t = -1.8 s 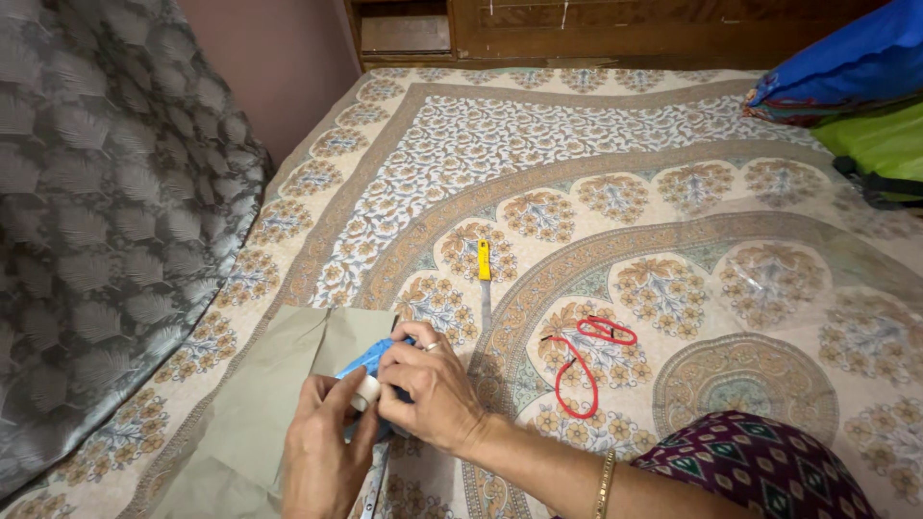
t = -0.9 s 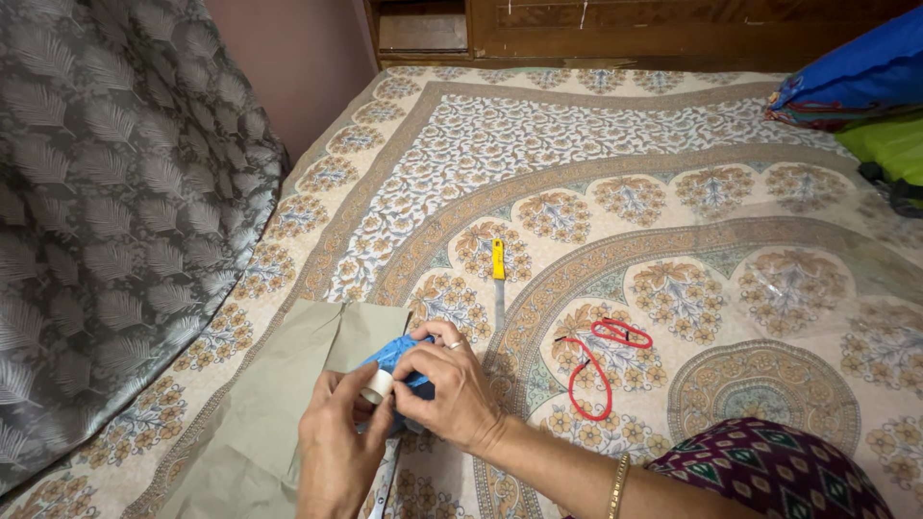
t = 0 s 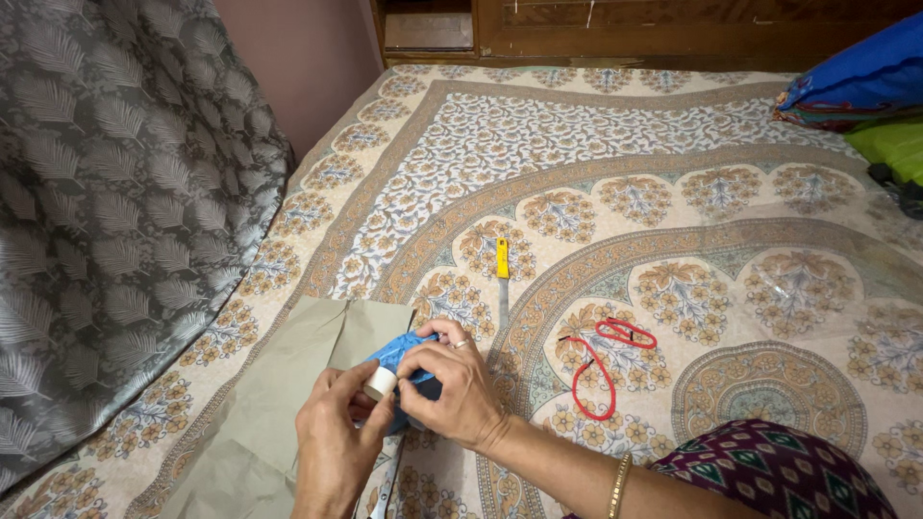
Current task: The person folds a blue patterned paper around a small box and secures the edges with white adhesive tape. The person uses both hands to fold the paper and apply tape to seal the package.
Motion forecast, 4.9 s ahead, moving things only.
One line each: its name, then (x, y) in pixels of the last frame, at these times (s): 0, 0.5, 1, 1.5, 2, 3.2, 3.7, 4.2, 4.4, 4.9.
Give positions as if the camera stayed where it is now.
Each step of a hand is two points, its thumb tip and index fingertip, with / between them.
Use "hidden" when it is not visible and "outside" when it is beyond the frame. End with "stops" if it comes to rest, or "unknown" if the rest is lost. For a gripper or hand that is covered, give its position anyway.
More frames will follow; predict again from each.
box wrapped in blue patterned paper: (402, 368) (403, 364) (403, 364) (398, 369) (399, 376) (391, 382) stops
small white tape roll: (381, 383) (388, 384) (387, 388) (380, 398) (374, 394) (355, 410) (346, 393) (311, 396) (277, 393) (329, 403)
left hand: (388, 399)/(373, 359) (398, 401)/(385, 357) (395, 406)/(387, 359) (383, 417)/(385, 368) (379, 415)/(373, 373) (343, 435)/(362, 396) (358, 411)/(343, 390) (314, 419)/(312, 376) (281, 414)/(270, 369) (328, 429)/(324, 375)

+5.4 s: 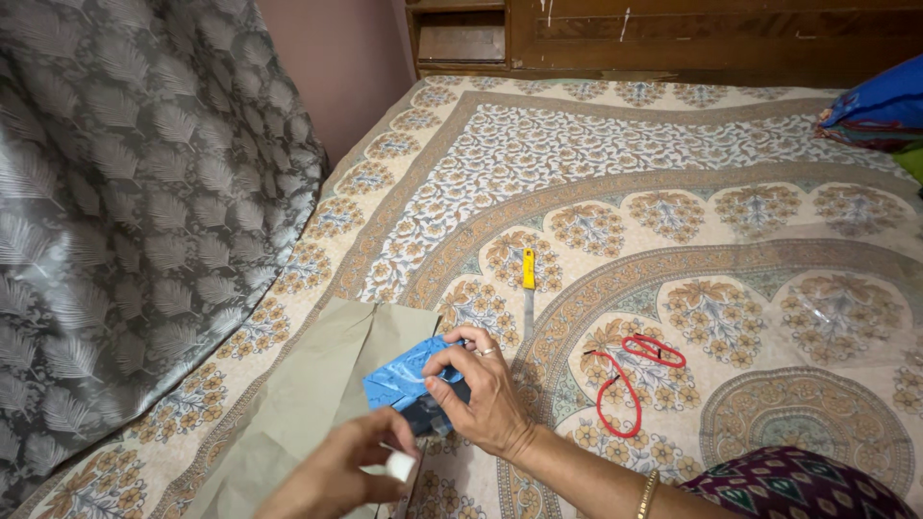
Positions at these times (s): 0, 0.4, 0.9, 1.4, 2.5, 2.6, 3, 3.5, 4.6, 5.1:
small white tape roll: (401, 467) (463, 477) stops
left hand: (401, 496)/(407, 455) (385, 394)/(386, 374) (399, 397)/(398, 386) (398, 401)/(395, 391) (393, 409)/(410, 391) (385, 415)/(409, 392) (354, 422)/(387, 401) (359, 406)/(376, 387) (406, 419)/(377, 349) (393, 399)/(352, 337)
right hand: (426, 382)/(433, 375) (423, 386)/(430, 374) (420, 390)/(429, 373) (418, 392)/(428, 375) (431, 402)/(426, 392) (432, 406)/(430, 394) (432, 399)/(433, 393) (429, 408)/(423, 374) (442, 399)/(436, 306) (445, 391)/(435, 308)

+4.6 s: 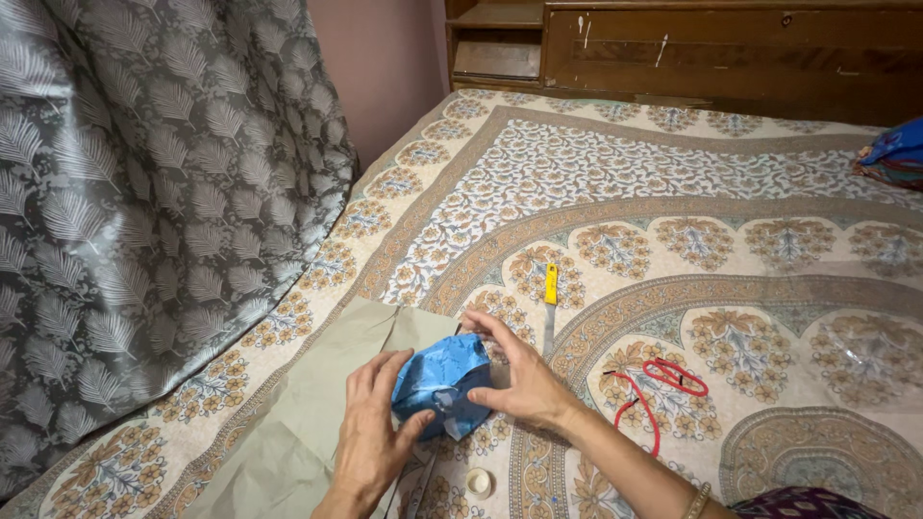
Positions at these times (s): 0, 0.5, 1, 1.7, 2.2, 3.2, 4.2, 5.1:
box wrapped in blue patterned paper: (440, 385) (439, 387) (446, 393) (467, 380) (474, 399) (473, 401) (426, 423) (433, 423)
left hand: (430, 420)/(407, 348) (418, 399)/(382, 336) (416, 378)/(387, 340) (476, 401)/(466, 354) (461, 384)/(462, 367) (466, 384)/(467, 370) (452, 452)/(429, 441) (438, 448)/(432, 442)
right hand: (466, 403)/(466, 312) (471, 395)/(465, 313) (476, 381)/(471, 327) (472, 405)/(477, 345) (502, 394)/(486, 351) (496, 400)/(500, 382) (456, 457)/(456, 407) (462, 450)/(446, 422)

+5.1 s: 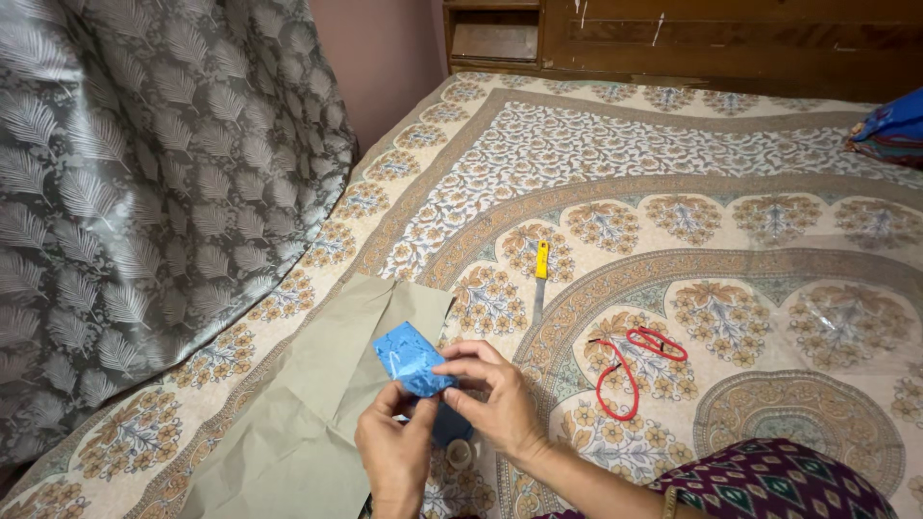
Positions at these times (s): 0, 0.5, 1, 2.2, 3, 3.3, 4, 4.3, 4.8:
left hand: (428, 398)/(423, 394) (424, 399)/(419, 391) (416, 400)/(405, 364) (418, 403)/(418, 362) (410, 385)/(413, 371) (403, 386)/(407, 369) (400, 377)/(398, 365) (398, 377)/(398, 366) (400, 380)/(410, 357)
right hand: (448, 396)/(434, 372) (449, 396)/(433, 376) (446, 393)/(436, 375) (444, 390)/(449, 373) (429, 397)/(445, 363) (430, 398)/(446, 362) (425, 399)/(440, 363) (425, 403)/(433, 382) (429, 406)/(429, 386)

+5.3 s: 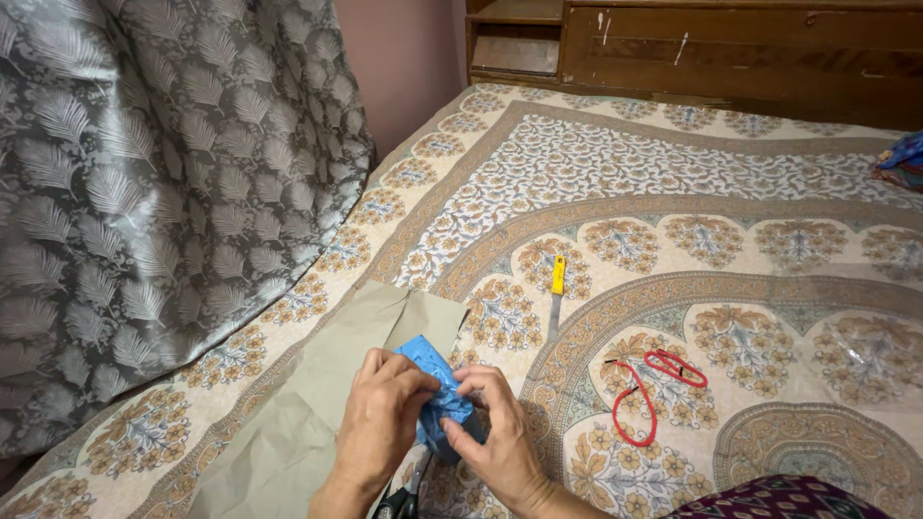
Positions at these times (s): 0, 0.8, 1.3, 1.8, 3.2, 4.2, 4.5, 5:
left hand: (426, 396)/(433, 385) (409, 406)/(415, 397) (411, 421)/(420, 412) (418, 436)/(428, 428) (436, 431)/(431, 452) (435, 424)/(432, 450) stops
right hand: (445, 422)/(457, 391) (446, 428)/(436, 401) (453, 428)/(451, 416) (456, 429)/(448, 401) (455, 416)/(459, 413) (461, 414)/(455, 387) (477, 400)/(459, 384) (464, 444)/(457, 402)

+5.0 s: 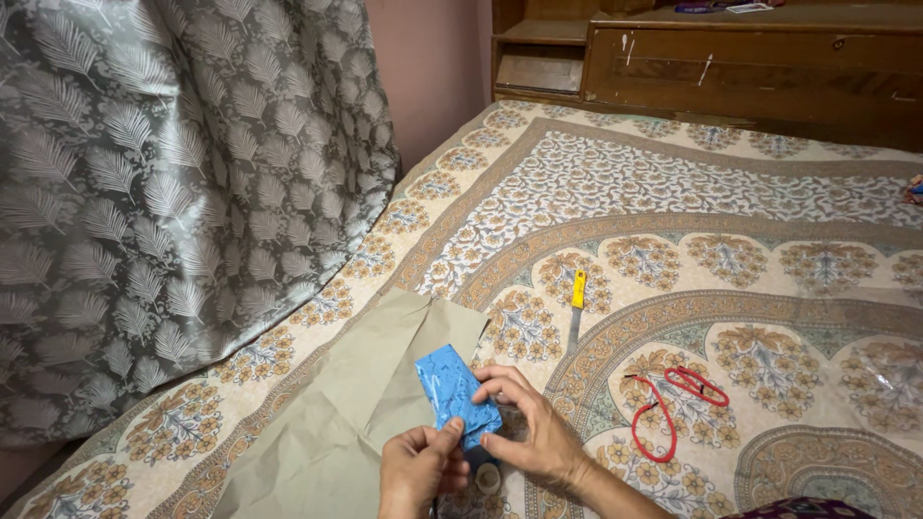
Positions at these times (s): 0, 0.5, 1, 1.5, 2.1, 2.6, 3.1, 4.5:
left hand: (454, 421)/(451, 451) (448, 408)/(457, 427) (473, 429)/(479, 400) (473, 411)/(473, 401) (440, 421)/(432, 423) (448, 422)/(435, 416) (449, 414)/(439, 410) (452, 414)/(439, 418)
right hand: (486, 441)/(479, 402) (483, 425)/(493, 402) (490, 419)/(493, 397) (490, 419)/(496, 406) stops

